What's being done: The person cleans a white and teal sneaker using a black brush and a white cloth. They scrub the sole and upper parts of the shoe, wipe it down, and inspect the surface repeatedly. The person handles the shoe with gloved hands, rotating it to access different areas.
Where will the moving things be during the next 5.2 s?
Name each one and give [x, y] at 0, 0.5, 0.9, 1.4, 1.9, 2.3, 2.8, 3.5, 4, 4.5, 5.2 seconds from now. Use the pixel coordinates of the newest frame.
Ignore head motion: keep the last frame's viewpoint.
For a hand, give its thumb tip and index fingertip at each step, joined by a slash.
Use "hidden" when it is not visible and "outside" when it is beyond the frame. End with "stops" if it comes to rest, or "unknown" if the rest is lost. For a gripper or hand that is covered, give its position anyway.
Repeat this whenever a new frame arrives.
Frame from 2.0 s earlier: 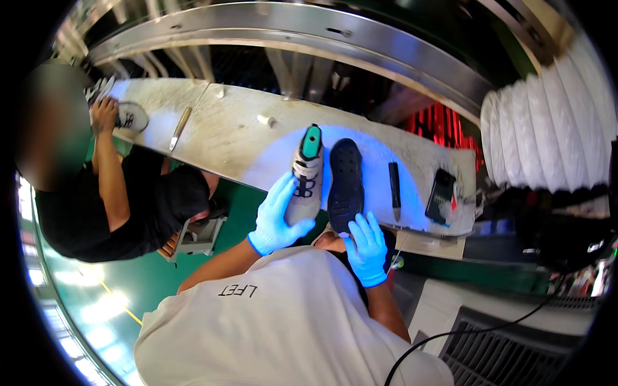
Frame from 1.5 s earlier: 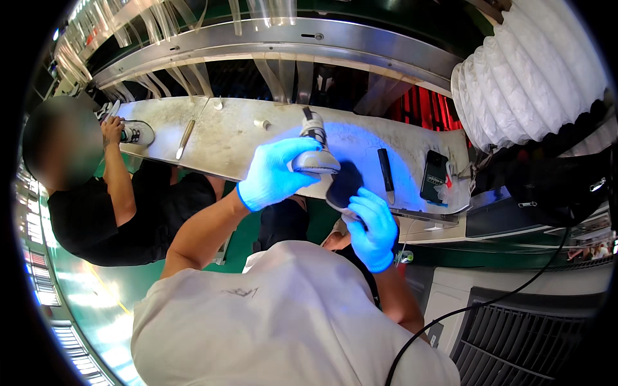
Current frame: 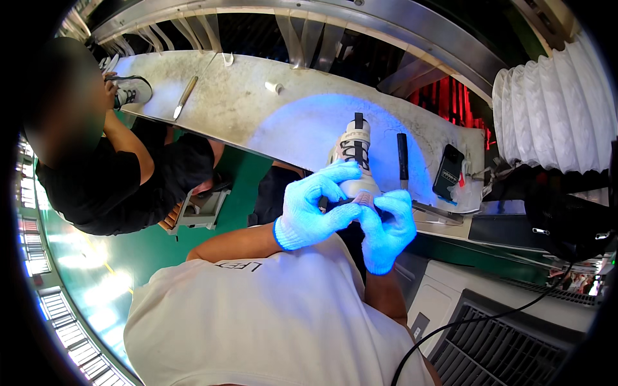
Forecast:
white and teal sneaker upper: [353, 162] [353, 163] [344, 165] [351, 154] [358, 142] [346, 136] [345, 145] [338, 132] [330, 137] [327, 126] [333, 127]
black shoe sole: hidden hidden hidden hidden [339, 180] [326, 163] [327, 180] [321, 160] [315, 159] [313, 149] [321, 150]
left hand: [358, 210]/[335, 201] [348, 212]/[345, 179] [325, 207]/[334, 191] [329, 209]/[334, 176] [332, 180]/[336, 153] [326, 163]/[325, 141] [325, 169]/[325, 141] [313, 161]/[313, 131] [303, 157]/[306, 130] [297, 141]/[300, 119] [320, 151]/[315, 117]
right hand: [357, 204]/[373, 202] [348, 206]/[383, 183] [318, 214]/[350, 186] [315, 200]/[358, 166] [316, 177]/[352, 153] [299, 163]/[338, 145] [306, 190]/[337, 168] [305, 166]/[340, 140] [302, 169]/[339, 143] [302, 161]/[337, 131] [305, 161]/[339, 126]

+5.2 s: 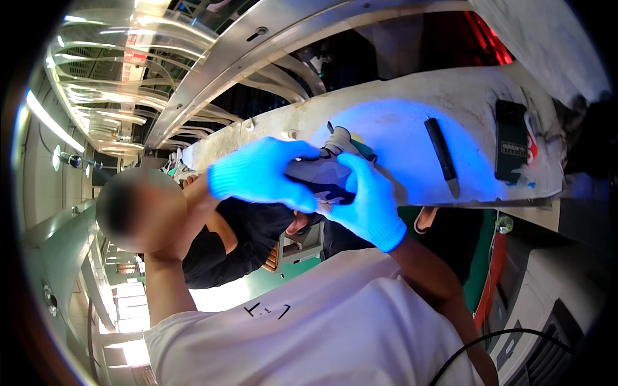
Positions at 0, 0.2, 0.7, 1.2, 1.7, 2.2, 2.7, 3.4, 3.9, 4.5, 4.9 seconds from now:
white and teal sneaker upper: [331, 164] [337, 182] [336, 181] [328, 179] [331, 176] [338, 200] [372, 179] [319, 227] [316, 220] [357, 224] [359, 222]
black shoe sole: [326, 194] [329, 209] [323, 210] [329, 212] [319, 216] [333, 222] [386, 200] [315, 255] [306, 228] [347, 256] [366, 279]
left hand: [314, 202]/[310, 163] [314, 224]/[319, 176] [304, 225]/[308, 189] [317, 219]/[312, 173] [337, 207]/[309, 170] [307, 240]/[312, 194] [362, 245]/[362, 218] [335, 273]/[321, 247] [309, 285]/[300, 269] [373, 295]/[365, 269] [376, 291]/[366, 269]
right hand: [318, 209]/[341, 157] [332, 224]/[357, 176] [333, 221]/[355, 181] [324, 221]/[339, 180] [324, 220]/[338, 180] [351, 233]/[376, 189] [382, 230]/[398, 191] [300, 271]/[308, 227] [299, 281]/[307, 241] [359, 293]/[369, 263] [369, 295]/[382, 270]

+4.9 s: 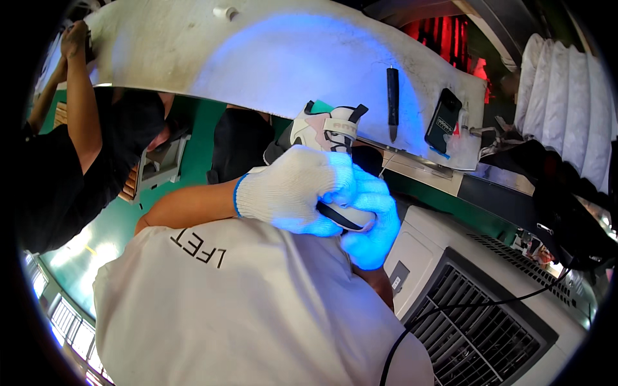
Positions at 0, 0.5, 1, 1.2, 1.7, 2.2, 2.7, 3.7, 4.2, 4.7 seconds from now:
white and teal sneaker upper: [326, 137] [314, 121] [315, 125] [307, 114] [331, 118] [319, 83] [309, 96] [307, 87] [305, 93] [360, 80]
black shoe sole: [328, 208] [317, 195] [294, 165] [301, 171] [351, 188] [339, 141] [298, 126] [308, 120] [295, 124] [389, 97]
left hand: [335, 223]/[334, 196] [328, 214]/[323, 182] [296, 196]/[284, 152] [305, 201]/[295, 163] [351, 188]/[361, 149] [342, 155]/[359, 129] [275, 147]/[268, 101] [305, 136]/[311, 98] [238, 81]/[241, 52] [347, 104]/[374, 50]
right hand: [338, 228]/[351, 199] [312, 211]/[341, 185] [299, 203]/[329, 135] [292, 207]/[291, 158] [337, 198]/[362, 160] [331, 156]/[349, 124] [320, 144]/[343, 98] [319, 130]/[332, 92] [353, 116]/[369, 102] [392, 72]/[374, 60]

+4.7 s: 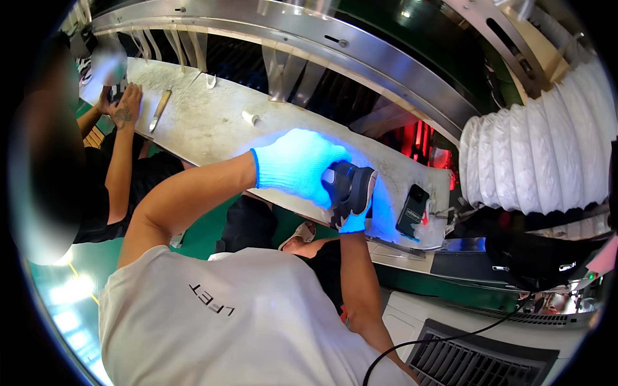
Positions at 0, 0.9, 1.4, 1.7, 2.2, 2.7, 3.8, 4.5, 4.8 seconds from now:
white and teal sneaker upper: [338, 181] [349, 201] [349, 208] [350, 206] [364, 219] [368, 232] [332, 219] [311, 197] [302, 196]
black shoe sole: [359, 193] [370, 207] [372, 217] [372, 216] [384, 220] [387, 229] [359, 239] [303, 222] [298, 224]
left hand: [324, 198]/[343, 160] [336, 225]/[337, 183] [332, 228]/[344, 186] [334, 227]/[348, 188] [353, 231]/[356, 210] [347, 233]/[344, 229] [337, 277]/[344, 255] [294, 241]/[311, 170] [273, 243]/[296, 171]
right hand: [366, 174]/[352, 165] [370, 243]/[395, 176] [365, 255]/[375, 188] [353, 256]/[376, 183] [405, 247]/[400, 180] [408, 234]/[406, 186] [365, 263]/[368, 220] [361, 191]/[387, 179] [354, 184]/[370, 171]

